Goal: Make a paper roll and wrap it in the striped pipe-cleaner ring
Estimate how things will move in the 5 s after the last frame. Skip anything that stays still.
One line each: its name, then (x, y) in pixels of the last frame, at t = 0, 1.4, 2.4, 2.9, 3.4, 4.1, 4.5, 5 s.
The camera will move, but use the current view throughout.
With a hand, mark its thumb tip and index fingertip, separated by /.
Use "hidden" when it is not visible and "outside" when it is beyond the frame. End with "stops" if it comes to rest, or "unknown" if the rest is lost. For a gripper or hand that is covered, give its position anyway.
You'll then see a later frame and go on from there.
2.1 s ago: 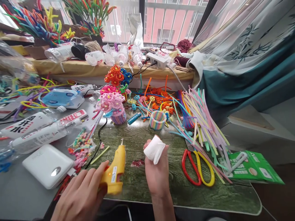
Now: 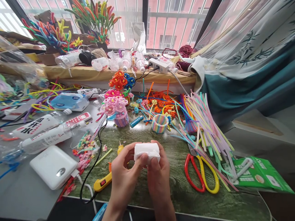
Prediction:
white paper roll: (147, 152) (142, 152) (143, 152) (145, 153) (143, 153) (141, 153) stops
left hand: (148, 153)/(142, 147) (143, 154)/(137, 141) (141, 154)/(137, 141) (139, 152)/(138, 141) (137, 152)/(136, 141) (138, 154)/(136, 140) (143, 158)/(137, 142) (141, 155)/(137, 142)
right hand: (154, 157)/(152, 143) (146, 156)/(147, 146) (153, 154)/(147, 144) (150, 154)/(149, 145) (151, 157)/(147, 145) (149, 156)/(148, 145) (149, 159)/(150, 149) (148, 158)/(149, 149)

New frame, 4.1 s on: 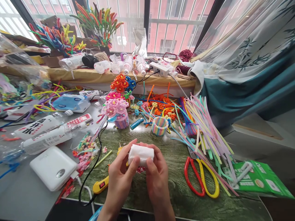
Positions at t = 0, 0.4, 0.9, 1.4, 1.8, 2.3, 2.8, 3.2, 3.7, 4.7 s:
white paper roll: (141, 155) (143, 157) (142, 157) (142, 156) (144, 158) (154, 166) (150, 163) (163, 167) (150, 178) hidden
left hand: (138, 155)/(136, 142) (143, 160)/(137, 144) (141, 157)/(137, 144) (142, 159)/(137, 143) (139, 155)/(139, 145) (147, 166)/(149, 151) (146, 169)/(149, 152) (148, 177)/(150, 161) (166, 201)/(164, 158) (160, 129)/(161, 126)
right hand: (149, 158)/(148, 147) (148, 161)/(150, 152) (148, 160)/(149, 152) (152, 158)/(148, 149) (154, 159)/(149, 151) (164, 171)/(162, 156) (147, 171)/(154, 141) (147, 166)/(153, 157) (135, 181)/(140, 169) (117, 186)/(124, 171)

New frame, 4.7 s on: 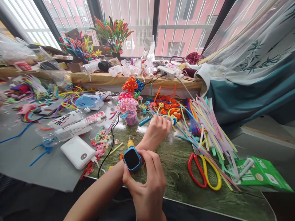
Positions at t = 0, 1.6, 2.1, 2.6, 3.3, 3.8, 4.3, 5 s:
white paper roll: hidden hidden (191, 154) (165, 146) (163, 156) (161, 157) (165, 153) (167, 151)
left hand: (166, 124)/(166, 122) (196, 150)/(197, 148) (190, 151)/(188, 150) (172, 150)/(169, 140) (164, 158)/(166, 142) (160, 154)/(165, 145) (163, 164)/(167, 144) (165, 157)/(168, 151)
right hand: (130, 163)/(136, 152) (177, 139)/(175, 138) (196, 149)/(186, 145) (165, 157)/(165, 138) (147, 164)/(158, 137) (147, 161)/(164, 134) (154, 152)/(160, 139) (158, 151)/(163, 141)

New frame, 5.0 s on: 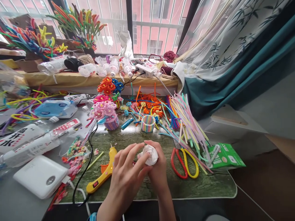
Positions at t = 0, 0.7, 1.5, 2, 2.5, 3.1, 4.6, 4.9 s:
white paper roll: (149, 155) (148, 157) (147, 156) (149, 154) (149, 154) (149, 157) (152, 142) (155, 145)
left hand: (146, 163)/(149, 156) (148, 164)/(150, 157) (141, 163)/(147, 158) (146, 167)/(149, 159) (144, 159)/(149, 159) (142, 159)/(146, 161) (153, 147)/(150, 150) (154, 146)/(154, 152)
right hand: (141, 156)/(145, 145) (144, 154)/(143, 151) (147, 153)/(152, 139) (144, 153)/(151, 137) (151, 160)/(154, 140) (151, 159)/(158, 140) (150, 155)/(154, 135) (155, 146)/(151, 145)

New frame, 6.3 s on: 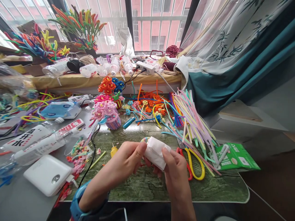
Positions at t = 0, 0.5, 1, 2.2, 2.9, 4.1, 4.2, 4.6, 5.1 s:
white paper roll: (157, 153) (158, 151) (151, 148) (149, 147) stops
left hand: (152, 143)/(148, 168) (155, 148)/(147, 167) (144, 143)/(139, 157) (147, 146)/(150, 143) (148, 159)/(151, 146) (159, 159)/(159, 145) (158, 158)/(159, 144) (158, 159)/(158, 145) (153, 158)/(157, 146)
right hand: (161, 148)/(155, 156) (155, 155)/(153, 148) (154, 159)/(154, 142) (145, 155)/(147, 139) (152, 155)/(147, 140) (153, 153)/(150, 140) (152, 155)/(151, 140) (152, 153)/(149, 143) (148, 154)/(150, 145)

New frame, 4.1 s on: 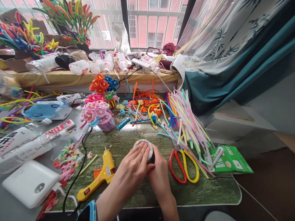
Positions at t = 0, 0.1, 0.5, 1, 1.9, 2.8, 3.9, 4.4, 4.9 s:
white paper roll: (144, 150) (145, 150) (145, 150) (144, 150) (142, 150) (142, 151) (138, 157) (137, 160) (139, 160)
striped pipe-cleaner ring: (144, 152) (145, 151) (145, 152) (144, 152) (142, 152) (142, 153) (138, 159) (137, 161) (139, 162)
left hand: (153, 164)/(153, 148) (152, 163)/(153, 148) (152, 164)/(153, 149) (147, 164)/(151, 151) (153, 160)/(149, 153) (123, 160)/(124, 160) (104, 209)/(111, 188) (129, 168)/(136, 161) (128, 170)/(136, 164)
right hand: (147, 158)/(144, 143) (147, 159)/(145, 144) (147, 158)/(144, 146) (142, 159)/(144, 149) (143, 152)/(143, 150) (134, 161)/(145, 145) (133, 164)/(140, 144) (139, 167)/(137, 148) (142, 169)/(137, 150)

